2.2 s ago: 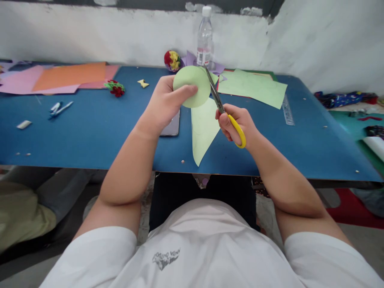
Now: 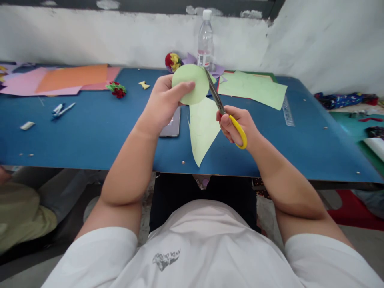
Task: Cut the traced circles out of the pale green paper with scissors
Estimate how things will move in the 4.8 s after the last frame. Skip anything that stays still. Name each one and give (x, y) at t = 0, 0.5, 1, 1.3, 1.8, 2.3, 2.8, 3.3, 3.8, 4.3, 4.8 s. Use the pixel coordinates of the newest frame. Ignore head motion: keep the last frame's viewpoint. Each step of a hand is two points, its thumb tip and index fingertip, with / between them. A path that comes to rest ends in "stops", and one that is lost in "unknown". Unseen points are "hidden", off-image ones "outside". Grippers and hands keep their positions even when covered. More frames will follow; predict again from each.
yellow-handled scissors: (223, 112) (223, 112) (223, 112) (222, 112) (220, 112) (221, 113) (222, 112) (223, 112) (223, 112) (223, 111) (227, 104)
pale green sheet with traced circles: (202, 128) (202, 128) (201, 128) (201, 127) (200, 128) (199, 129) (201, 130) (201, 130) (200, 130) (199, 130) (196, 135)
pale green paper circle: (190, 85) (190, 84) (189, 84) (188, 83) (187, 83) (189, 86) (195, 90) (194, 90) (193, 88) (193, 87) (201, 98)
left hand: (197, 80)/(192, 92) (197, 81)/(193, 91) (196, 80)/(194, 88) (194, 78)/(193, 84) (194, 80)/(189, 87) (197, 84)/(193, 92) (200, 88)/(195, 96) (202, 88)/(194, 97) (199, 86)/(195, 95) (199, 86)/(192, 96) (206, 100)/(202, 105)
right hand: (218, 116)/(220, 125) (217, 117)/(220, 126) (216, 117)/(220, 126) (215, 116)/(218, 125) (214, 116)/(218, 124) (215, 116)/(218, 124) (218, 115)/(218, 124) (217, 115)/(219, 124) (217, 115)/(218, 123) (216, 115)/(218, 124) (213, 109)/(224, 115)

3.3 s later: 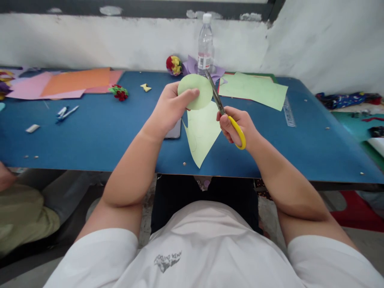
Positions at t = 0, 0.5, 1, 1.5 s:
yellow-handled scissors: (223, 113) (224, 113) (223, 113) (228, 105)
pale green paper circle: (195, 92) (194, 90) (193, 89) (202, 100)
left hand: (203, 90)/(195, 99) (199, 88)/(196, 97) (199, 88)/(193, 98) (206, 102)/(203, 106)
right hand: (218, 116)/(220, 125) (218, 117)/(219, 124) (216, 116)/(219, 125) (214, 110)/(225, 116)

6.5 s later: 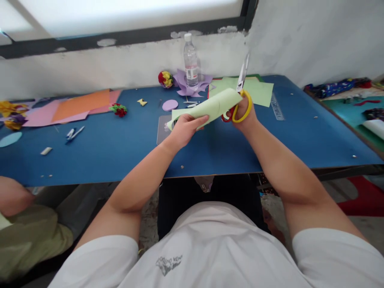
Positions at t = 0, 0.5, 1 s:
yellow-handled scissors: (239, 90) (233, 93) (225, 96)
pale green sheet with traced circles: (207, 109) (198, 107) (191, 107)
left hand: (212, 118)/(210, 116) (211, 121)/(211, 111) (200, 104)/(198, 107)

